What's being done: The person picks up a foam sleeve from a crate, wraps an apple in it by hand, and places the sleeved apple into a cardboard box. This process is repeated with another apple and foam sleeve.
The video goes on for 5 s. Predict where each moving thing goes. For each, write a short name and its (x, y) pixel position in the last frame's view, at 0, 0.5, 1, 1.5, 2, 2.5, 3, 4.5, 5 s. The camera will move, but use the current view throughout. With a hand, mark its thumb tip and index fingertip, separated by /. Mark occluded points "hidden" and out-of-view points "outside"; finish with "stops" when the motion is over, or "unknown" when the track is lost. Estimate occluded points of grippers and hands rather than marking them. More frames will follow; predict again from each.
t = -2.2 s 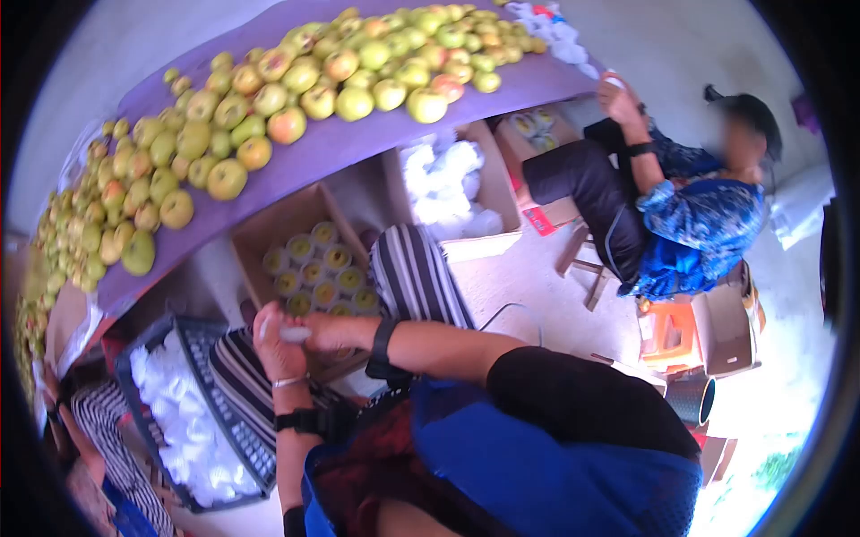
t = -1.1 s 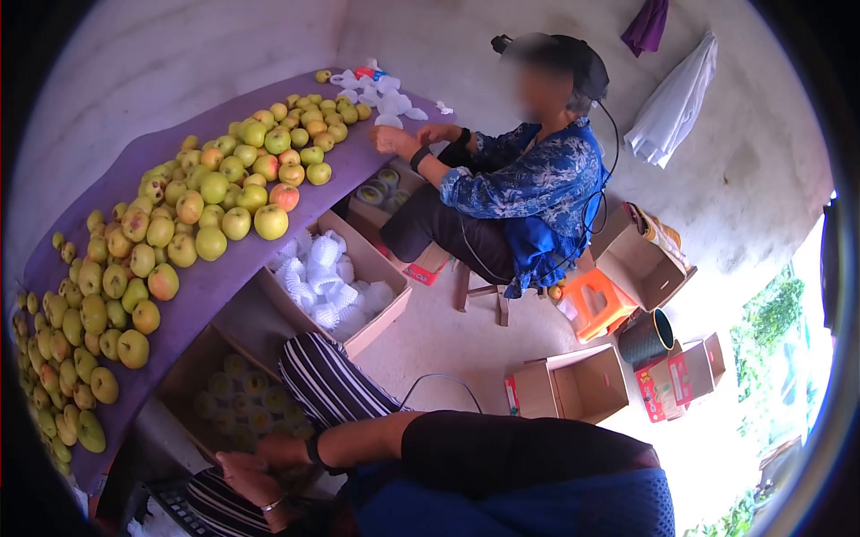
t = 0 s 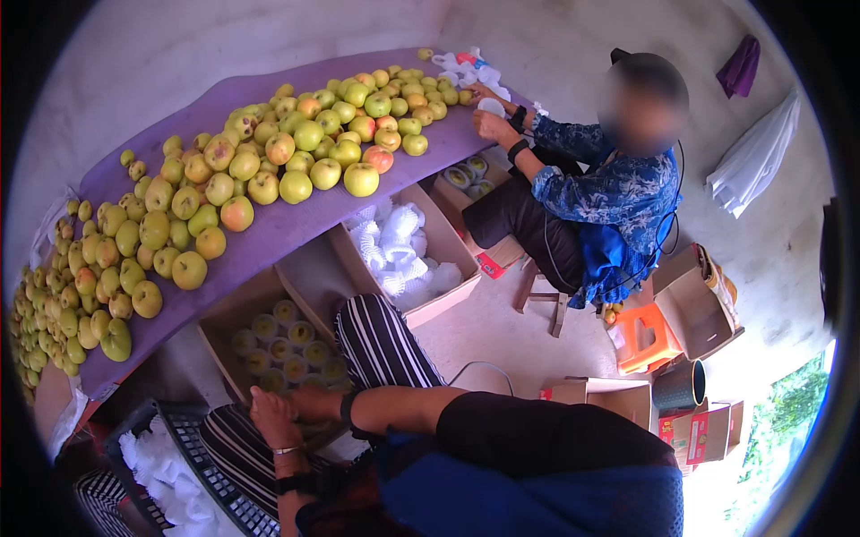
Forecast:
white foam net sleeve: hidden (281, 386) (284, 385) (288, 385) (281, 391) (270, 389) (273, 382) (264, 382) (269, 395)
yellow-green apple: (188, 270) (188, 270) (188, 270) (188, 270) (188, 270) (188, 270) (188, 270) (184, 291) (250, 344)
left hand: (250, 388)/(267, 407) (241, 399)/(247, 388) (269, 400)/(259, 380) (278, 393)/(274, 380) (268, 396)/(271, 387) (272, 389)/(267, 389) (275, 383)/(270, 381) (254, 383)/(253, 382) (258, 394)/(260, 397)
right hand: (291, 417)/(293, 412) (299, 396)/(303, 387) (294, 390)/(296, 385) (307, 379)/(308, 377) (303, 386)/(306, 382) (277, 388)/(278, 377) (279, 378)/(274, 374) (173, 305)/(184, 283) (247, 354)/(234, 333)

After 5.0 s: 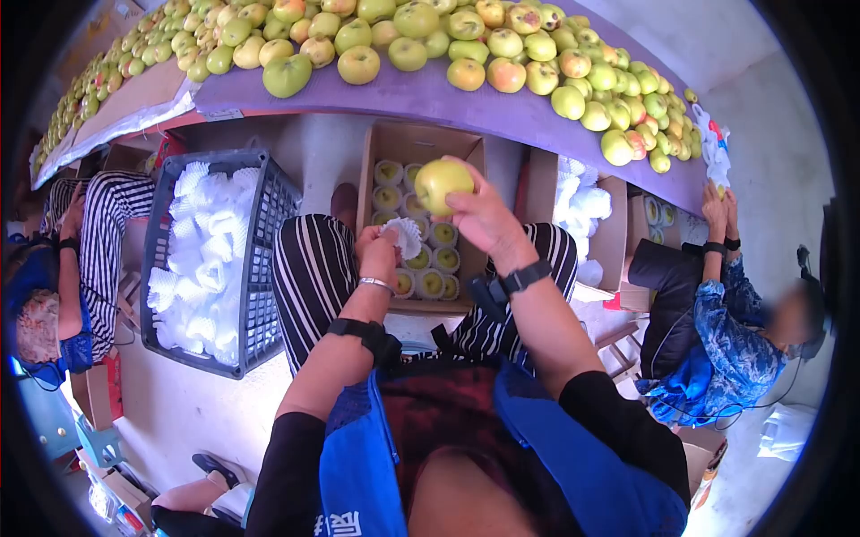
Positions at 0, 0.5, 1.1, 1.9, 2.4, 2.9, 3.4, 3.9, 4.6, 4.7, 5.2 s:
white foam net sleeve: (403, 238) (405, 234) (422, 232) (420, 213) (416, 222) (417, 210) (411, 211) (410, 216) (423, 223) (432, 222) (439, 222)
yellow-green apple: (443, 187) (445, 214) (436, 209) (431, 215) (424, 225) (421, 220) (422, 217) (406, 223) (415, 228) (421, 226) (432, 226)
left hand: (394, 227)/(392, 232) (399, 224)/(395, 228) (413, 225)/(411, 227) (412, 226)/(409, 224) (423, 232)/(406, 218) (416, 228)/(396, 210) (420, 232)/(397, 203) (407, 225)/(394, 207) (409, 226)/(413, 210) (416, 225)/(423, 209) (423, 225)/(418, 204)
right hand: (449, 196)/(441, 166) (459, 220)/(440, 199) (449, 209)/(434, 198) (425, 241)/(436, 199) (428, 244)/(427, 205) (446, 218)/(440, 203) (443, 205)/(438, 197) (433, 227)/(424, 216) (457, 205)/(456, 207) (460, 200)/(461, 204) (454, 203)/(450, 202)

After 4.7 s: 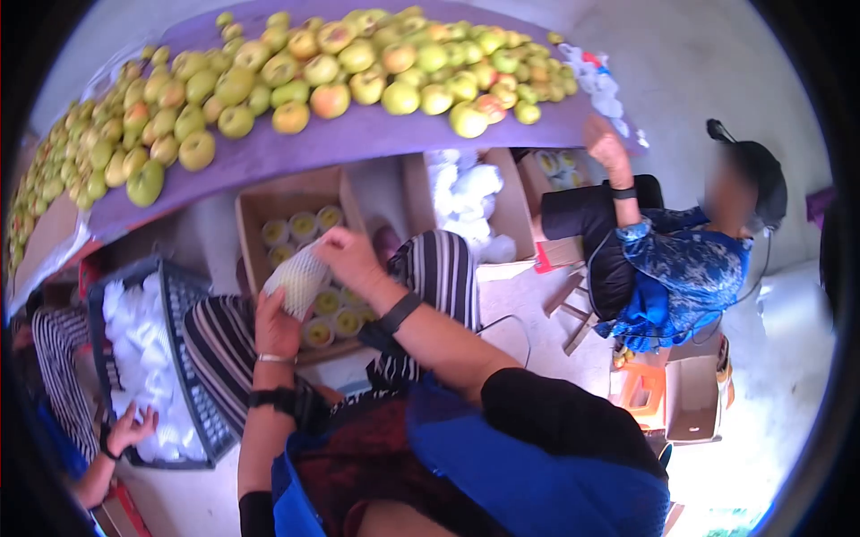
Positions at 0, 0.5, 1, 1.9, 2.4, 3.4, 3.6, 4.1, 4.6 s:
white foam net sleeve: (298, 279) (303, 278) (291, 297) (280, 297) (302, 299) (304, 326) (300, 321) (272, 297) (316, 251)
yellow-green apple: (296, 285) (302, 282) (294, 300) (279, 291) (303, 296) (306, 323) (302, 316) (276, 293) (319, 248)
left hand: (281, 289)/(288, 270) (285, 288)/(281, 268) (290, 289)/(282, 277) (249, 290)/(267, 267) (268, 286)/(292, 271) (277, 281)/(308, 285) (273, 279)/(304, 282) (247, 280)/(272, 279) (309, 303)/(309, 303)
right hand: (318, 249)/(321, 250) (310, 255)/(309, 254) (298, 278)/(288, 268) (301, 281)/(302, 260) (309, 262)/(308, 264) (309, 327)/(281, 295) (303, 323)/(276, 297) (280, 318)/(264, 280) (307, 245)/(318, 228)

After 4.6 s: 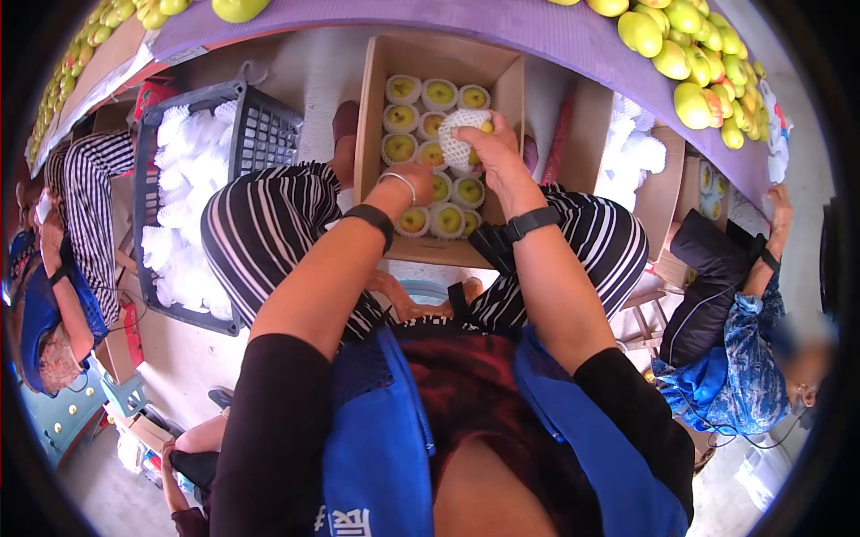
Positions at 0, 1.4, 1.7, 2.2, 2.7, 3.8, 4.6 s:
white foam net sleeve: (462, 140) (528, 85) (525, 87) (516, 92) (502, 96) (484, 123) (457, 218)
yellow-green apple: (468, 138) (534, 85) (530, 87) (521, 92) (506, 95) (491, 122) (462, 217)
apple in white foam sleeve: (447, 220) (447, 220) (447, 220) (447, 220) (449, 221) (434, 220) (430, 221)
left hand: (421, 190)/(420, 188) (407, 217)/(401, 207) (405, 218)/(401, 209) (418, 219)/(417, 214) (439, 220)/(451, 204) (426, 219)/(443, 208) (421, 218)/(437, 206)
right hand: (457, 129)/(474, 113) (519, 94)/(535, 74) (518, 95)/(534, 75) (509, 101)/(526, 76) (496, 105)/(514, 78) (475, 135)/(497, 105) (461, 223)/(459, 206)

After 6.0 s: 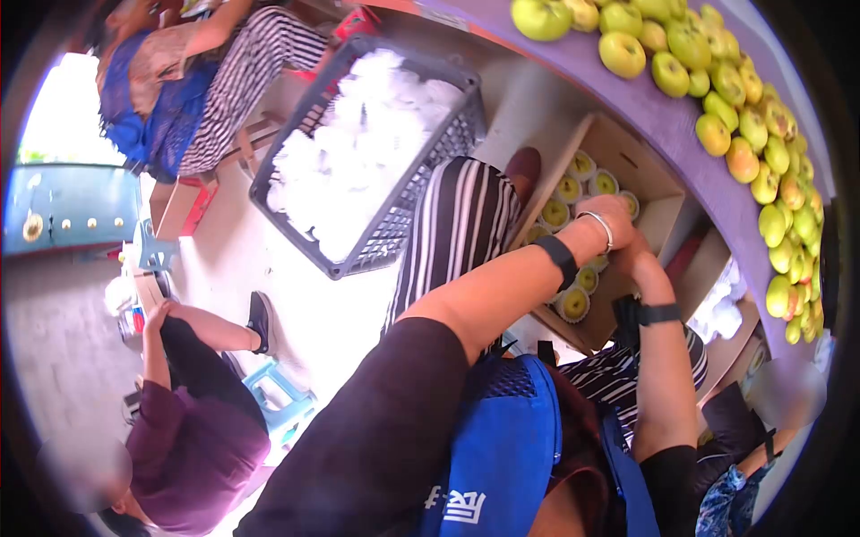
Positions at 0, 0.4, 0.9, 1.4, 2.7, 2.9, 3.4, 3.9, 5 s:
white foam net sleeve: hidden hidden hidden (449, 97) (633, 256) (623, 249) (633, 260) (620, 266) (603, 251)
left hand: (621, 228)/(614, 216) (359, 169)/(363, 165) (395, 118)/(403, 121) (431, 117)/(426, 91) (622, 275)/(626, 253) (619, 264)/(621, 248) (615, 248)/(615, 242) (616, 262)/(623, 245) (608, 241)/(602, 233)
right hand: (603, 249)/(605, 242) (608, 257)/(611, 257) (601, 253)/(608, 246) (628, 263)/(624, 256) (627, 274)/(634, 253) (630, 268)/(636, 258) (654, 261)/(656, 246) (635, 261)/(636, 251) (585, 275)/(610, 244)

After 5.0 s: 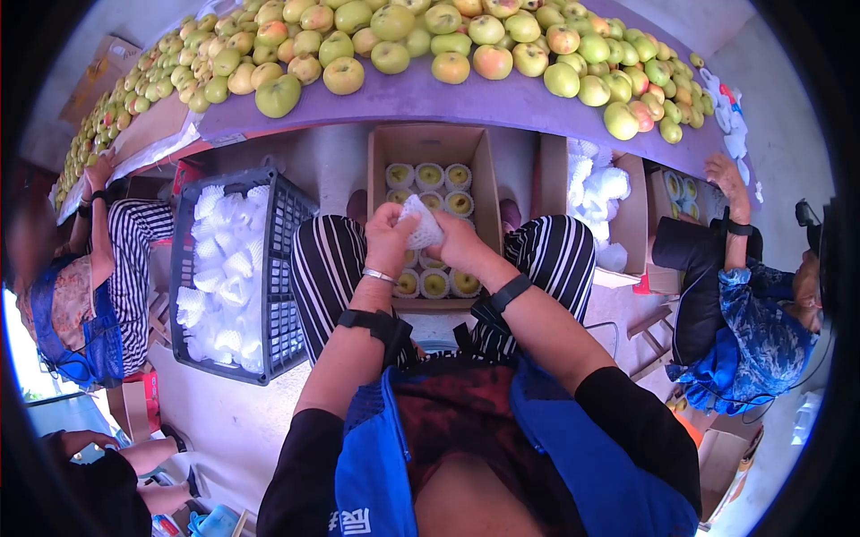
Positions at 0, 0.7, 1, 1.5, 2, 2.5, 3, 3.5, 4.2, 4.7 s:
white foam net sleeve: (421, 224) (414, 240) (407, 234) (407, 233) (406, 231) (413, 234) (418, 232) (411, 232) (403, 219) (399, 220)
left hand: (414, 215)/(407, 213) (399, 204)/(405, 207) (385, 197)/(394, 205) (418, 215)/(418, 242) (367, 202)/(385, 209) (395, 222)/(395, 224) (405, 225)/(403, 225) (404, 228)/(401, 222) (396, 217)/(389, 214) (393, 217)/(386, 214)
right hand: (422, 252)/(427, 215) (416, 271)/(411, 266) (401, 262)/(406, 252) (402, 254)/(408, 255) (397, 240)/(404, 235) (425, 239)/(436, 218) (423, 230)/(420, 226) (420, 181)/(422, 171) (338, 71)/(348, 52) (351, 93)/(356, 60)

